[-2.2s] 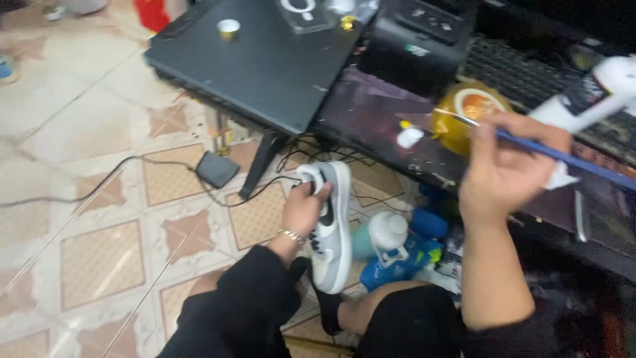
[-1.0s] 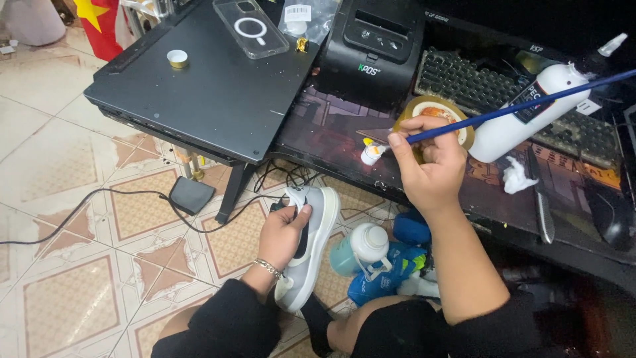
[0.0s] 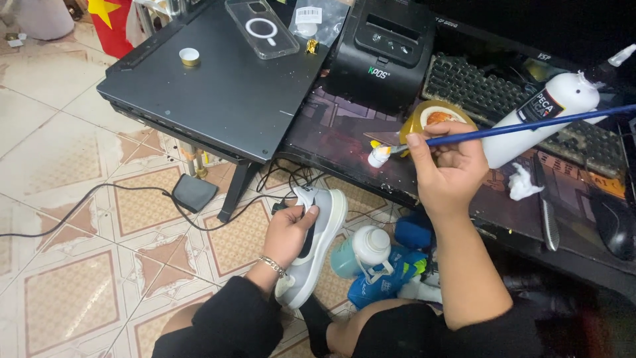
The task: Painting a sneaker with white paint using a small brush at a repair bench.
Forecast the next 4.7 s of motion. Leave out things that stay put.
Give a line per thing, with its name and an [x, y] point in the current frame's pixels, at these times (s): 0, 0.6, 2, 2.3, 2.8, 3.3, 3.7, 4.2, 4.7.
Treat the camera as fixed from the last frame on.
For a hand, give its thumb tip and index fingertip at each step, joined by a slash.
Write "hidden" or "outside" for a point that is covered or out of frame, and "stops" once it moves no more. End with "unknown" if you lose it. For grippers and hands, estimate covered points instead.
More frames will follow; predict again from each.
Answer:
blue-handled paintbrush: [512, 128] [447, 291] [397, 285] [397, 288] [400, 284] [396, 285] [399, 285] [406, 280] [393, 265]
left hand: [311, 211]/[312, 228] [311, 204]/[307, 222] [323, 211]/[322, 221] [324, 211]/[322, 222] [324, 213]/[321, 223] [324, 213]/[321, 225] stops
right hand: [413, 130]/[432, 128] [373, 253]/[388, 268] [342, 247]/[349, 263] [338, 251]/[345, 265] [346, 244]/[350, 258] [339, 249]/[345, 262] [342, 246]/[349, 260] [353, 238]/[358, 253] [383, 237]/[377, 234]

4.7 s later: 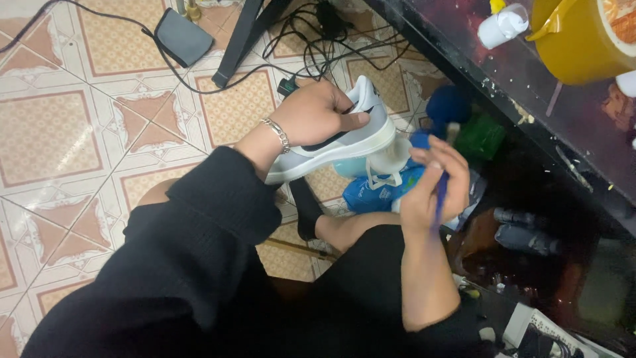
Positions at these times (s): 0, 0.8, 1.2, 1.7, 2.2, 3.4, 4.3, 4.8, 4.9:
grey and white Nike sneaker: [334, 141] [359, 138] [359, 140] [338, 134] [333, 136] [333, 139] stops
blue-handled paintbrush: [439, 197] [400, 181] [409, 185] [464, 211] [433, 218] [443, 212] [446, 212] [455, 207] [454, 210]
left hand: [360, 115]/[351, 127] [378, 138]/[335, 142] [378, 137]/[339, 143] [364, 111]/[326, 125] [361, 107]/[324, 119] [362, 110]/[323, 119] [360, 112]/[321, 122] stops
right hand: [439, 160]/[430, 153] [393, 147]/[409, 128] [416, 142]/[427, 125] [439, 162]/[440, 168] [375, 166]/[389, 176] [395, 157]/[408, 168] [394, 158]/[405, 172] [405, 152]/[417, 167] [403, 156]/[415, 170]

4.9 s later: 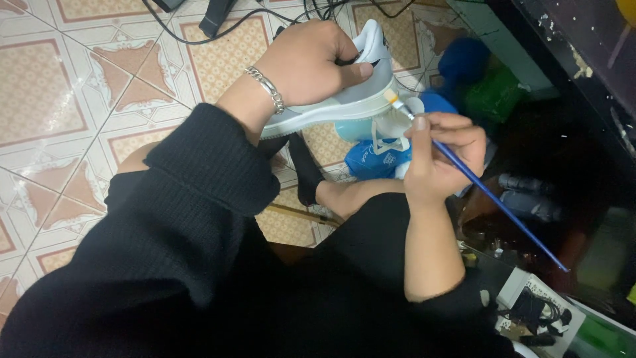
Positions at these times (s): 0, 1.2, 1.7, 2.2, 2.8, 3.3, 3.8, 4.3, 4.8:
grey and white Nike sneaker: [334, 99] [334, 97] [340, 94] [343, 87] [350, 87] [346, 84] [367, 70] [341, 79] [328, 92]
blue-handled paintbrush: [476, 182] [471, 188] outside outside outside outside [483, 145] [476, 161] [470, 177]
left hand: [368, 68]/[323, 76] [369, 62]/[321, 72] [367, 55]/[342, 74] [360, 30]/[354, 52] [368, 38]/[361, 59] [372, 41]/[348, 68] [381, 41]/[355, 47] [365, 28]/[355, 40] unknown
right hand: [420, 118]/[434, 136] [416, 121]/[428, 136] outside outside outside outside [429, 119]/[443, 129] unknown

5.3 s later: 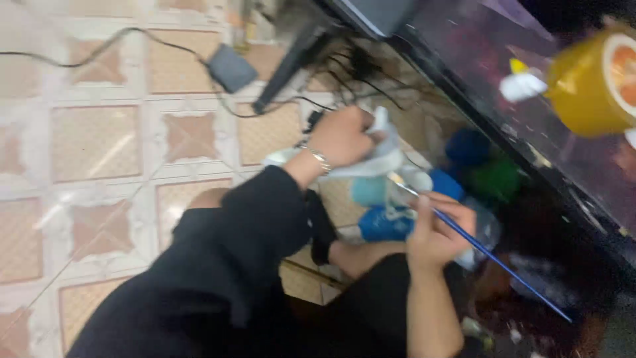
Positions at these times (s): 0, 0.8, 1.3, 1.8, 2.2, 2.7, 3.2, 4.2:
blue-handled paintbrush: [479, 247] [445, 242] [448, 245] [429, 247] [424, 242] [426, 245] [430, 248] [471, 245]
right hand: [421, 195]/[429, 207] [396, 180]/[400, 194] [405, 178]/[402, 192] [384, 184]/[386, 197] [382, 184]/[381, 195] [382, 187]/[386, 195] [385, 189]/[390, 195] [414, 180]/[415, 194]

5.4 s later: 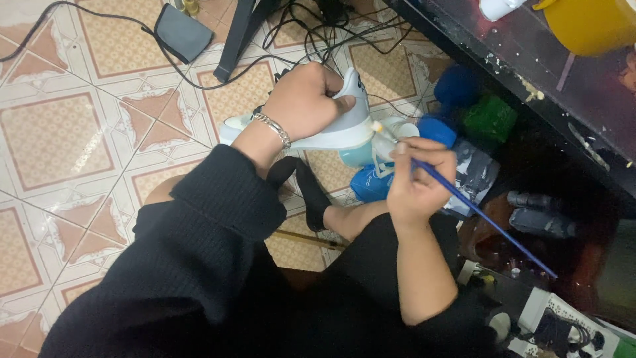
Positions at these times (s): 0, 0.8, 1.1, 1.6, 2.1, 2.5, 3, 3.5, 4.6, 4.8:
grey and white Nike sneaker: [315, 129] [316, 127] [315, 128] [317, 113] [326, 120] [331, 115] [339, 136] [331, 135] [342, 130] [343, 133]
blue-handled paintbrush: [464, 200] [457, 207] [445, 218] outside outside outside outside outside [477, 228] [488, 234]
left hand: [352, 102]/[316, 101] [351, 100]/[315, 101] [351, 101]/[315, 100] [315, 81]/[299, 79] [316, 88]/[316, 95] [306, 105]/[319, 89] [335, 144]/[351, 120] [330, 154]/[337, 122] [331, 147]/[343, 121] [330, 147]/[343, 121]
right hand: [398, 149]/[408, 156] [396, 152]/[405, 156] [382, 161]/[391, 166] [628, 91]/outside outside outside outside [607, 118]/[614, 151] [396, 149]/[405, 170] [410, 148]/[417, 167]

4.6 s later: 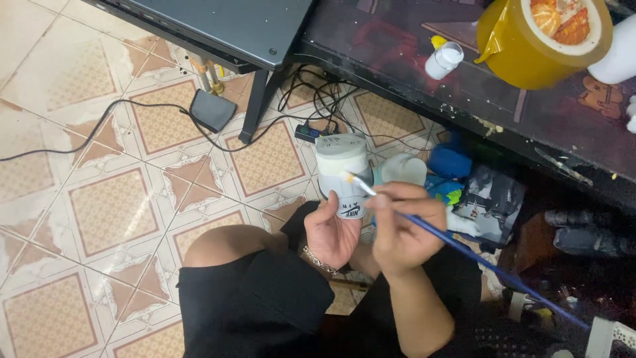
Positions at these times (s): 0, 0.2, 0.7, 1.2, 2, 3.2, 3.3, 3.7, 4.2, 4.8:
blue-handled paintbrush: [463, 250] [474, 254] [457, 260] [463, 258] [479, 257] [476, 226] [471, 230] [475, 226] [480, 222] [480, 222]
left hand: [334, 189]/[343, 165] [334, 189]/[343, 165] [331, 193]/[343, 169] [333, 192]/[345, 168] [330, 191]/[344, 169] [321, 191]/[338, 166] stops
right hand: [380, 186]/[391, 203] [392, 184]/[401, 199] [376, 190]/[387, 210] [385, 186]/[395, 205] [398, 183]/[408, 199] [410, 179]/[422, 192] [407, 183]/[420, 197] [409, 178]/[419, 190] [416, 172]/[425, 183] [417, 173]/[425, 184]

